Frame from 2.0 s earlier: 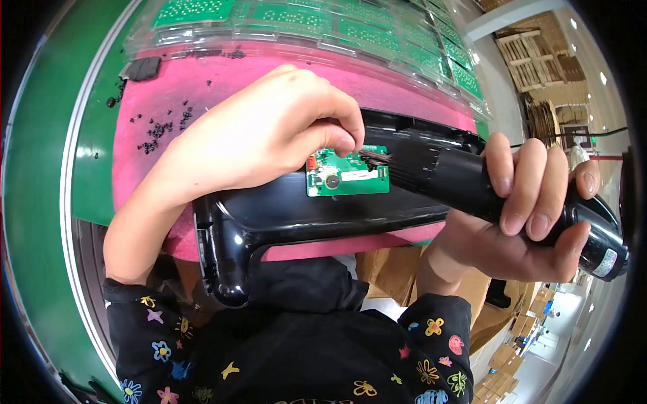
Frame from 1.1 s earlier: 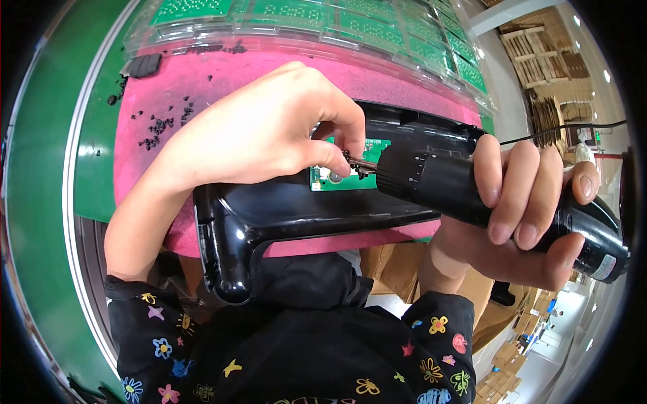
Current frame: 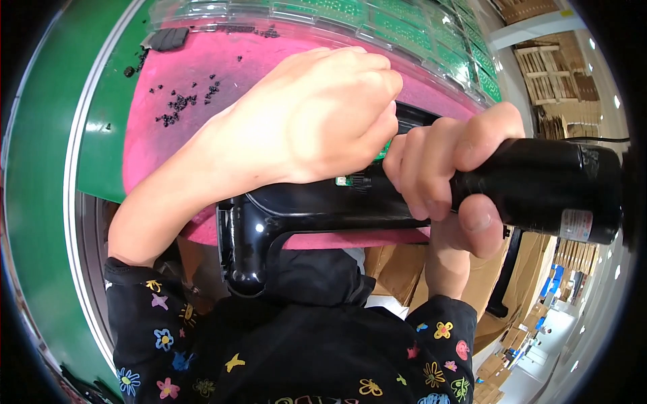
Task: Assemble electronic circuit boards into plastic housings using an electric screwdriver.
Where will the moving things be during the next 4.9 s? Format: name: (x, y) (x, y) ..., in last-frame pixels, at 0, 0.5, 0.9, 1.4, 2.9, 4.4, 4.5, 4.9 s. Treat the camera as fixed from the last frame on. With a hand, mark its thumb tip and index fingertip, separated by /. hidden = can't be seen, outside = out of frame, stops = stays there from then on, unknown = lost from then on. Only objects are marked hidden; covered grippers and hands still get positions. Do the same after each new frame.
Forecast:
black electric screwdriver: (495, 184) (499, 173) (506, 211) (516, 228) (512, 173) (460, 96) stops
black plastic housing: hidden hidden hidden hidden hidden (501, 267) (501, 267) (484, 270)
left hand: (386, 112)/(366, 103) (363, 128)/(370, 104) (366, 150)/(372, 133) (379, 190)/(401, 152) (333, 166)/(396, 105) (27, 134)/(24, 130) (28, 123)/(25, 117) unknown
right hand: (476, 210)/(475, 138) (444, 234)/(453, 134) (557, 280)/(576, 206) (579, 300)/(599, 241) (521, 181)/(511, 141) (521, 233)/(537, 229) (494, 247)/(506, 247) (476, 263)/(477, 260)

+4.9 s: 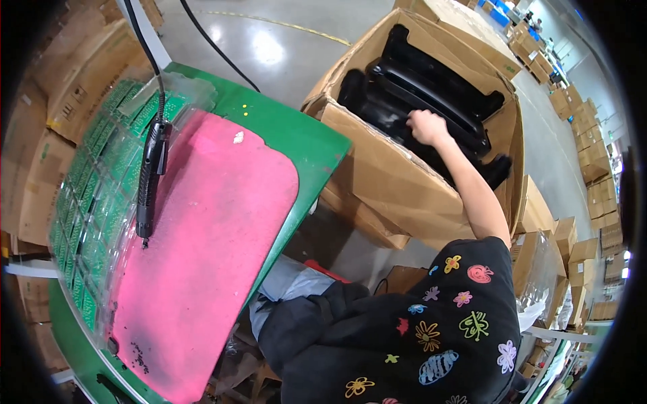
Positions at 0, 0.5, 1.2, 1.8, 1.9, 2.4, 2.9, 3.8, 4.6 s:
black plastic housing: (414, 131) (471, 43) (210, 255) (207, 266) (208, 264) (227, 272) stops
green circuit board: hidden hidden (121, 143) (150, 114) (151, 112) (94, 229) (117, 292) (190, 315) (182, 291)
right hand: (415, 126)/(414, 122) (501, 86)/(500, 78) (272, 233)/(271, 235) (159, 110)/(157, 109) (160, 106)/(154, 104) (92, 215)/(82, 220) (120, 275)/(95, 278) (232, 307)/(192, 274) (214, 270)/(182, 253)

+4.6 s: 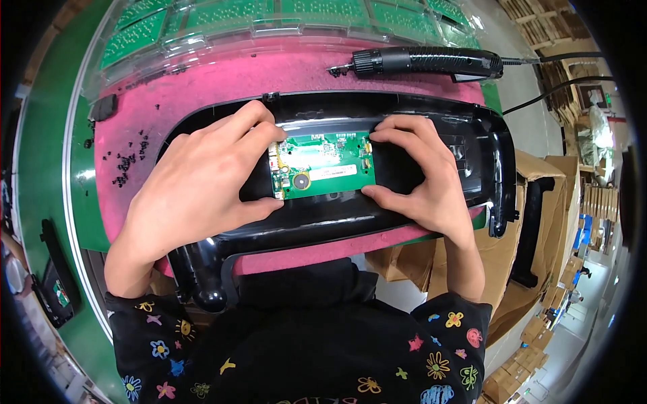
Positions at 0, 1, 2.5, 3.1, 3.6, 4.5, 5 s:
black electric screwdriver: (425, 62) (425, 62) (375, 371) (403, 396) outside (481, 107) (461, 100)
left hand: (258, 199)/(271, 140) (258, 199)/(277, 134) (289, 177)/(291, 168) (305, 204)/(288, 169) (298, 206)/(283, 170) (281, 188)/(282, 163) (270, 184)/(258, 168)
right hand: (375, 187)/(380, 140) (388, 177)/(406, 104) unknown

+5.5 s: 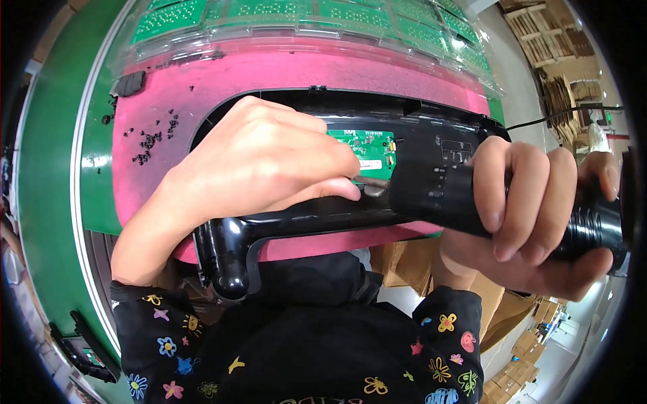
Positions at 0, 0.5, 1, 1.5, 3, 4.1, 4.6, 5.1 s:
black electric screwdriver: (505, 197) (472, 146) (435, 81) (465, 140) (434, 171) (512, 167) (508, 153) (505, 162)
left hand: (337, 193)/(331, 165) (326, 116)/(314, 111) (304, 98)/(297, 84) (316, 146)/(310, 133) (316, 123)/(310, 108) (303, 184)/(320, 131) stops
right hand: (593, 287)/(613, 185) (546, 170)/(491, 53) (413, 86)/(367, 32) (563, 134)/(507, 33) (389, 211)/(367, 91) (544, 167)/(513, 105) (519, 146)/(489, 95) (508, 150)/(484, 109)

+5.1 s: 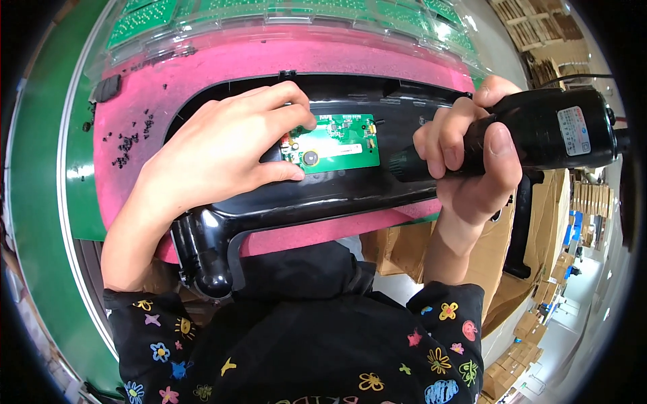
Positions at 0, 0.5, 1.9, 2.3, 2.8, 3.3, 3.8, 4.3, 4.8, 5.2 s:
black electric screwdriver: (500, 139) (502, 150) (484, 197) (497, 142) (503, 125) (424, 48) stops
black plastic housing: (331, 174) (331, 174) (331, 174) (331, 174) (331, 174) (329, 153) (289, 68) (32, 275) stops
green circuit board: (333, 143) (333, 143) (333, 143) (333, 143) (333, 143) (325, 143) (155, 153) hidden hidden hidden
left hand: (287, 174)/(303, 124) (287, 174)/(304, 124) (309, 197)/(321, 146) (281, 175)/(317, 118) (269, 98)/(264, 47) (248, 102)/(246, 81) (69, 199)/(59, 182) (21, 225)/(15, 215) unknown
right hand: (503, 126)/(474, 84) (543, 144)/(505, 83) (575, 296)/(565, 120) (524, 142)/(492, 82) (514, 121)/(467, 63) (443, 246)/(433, 218) (461, 371)/(476, 370) (506, 209)/(518, 205) (440, 219)/(441, 218) (447, 224)/(445, 221)

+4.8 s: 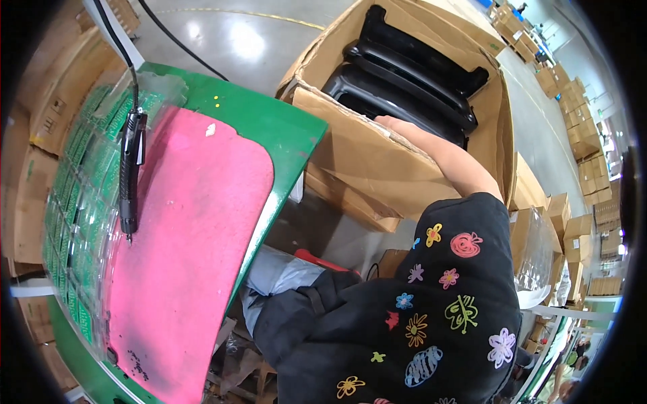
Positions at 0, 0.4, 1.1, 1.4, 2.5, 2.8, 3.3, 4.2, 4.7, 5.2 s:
black plastic housing: (369, 107) (371, 109) (436, 4) (309, 130) (199, 255) (211, 268) stops
green circuit board: hidden hidden hidden hidden (108, 112) (89, 209) (119, 291) (175, 287) stops
left hand: outside outside (108, 377)/(92, 358) (138, 325)/(118, 300) (141, 292)/(133, 290) (125, 294)/(96, 282) (135, 311)/(92, 293) (182, 324)/(150, 297) stops
right hand: (376, 146)/(381, 141) (376, 147)/(378, 143) outside (358, 39)/(353, 41) (123, 108)/(113, 98) (85, 198)/(73, 194) (110, 277)/(95, 283) (204, 268)/(173, 244) (203, 261)/(168, 244) (204, 260)/(169, 244)

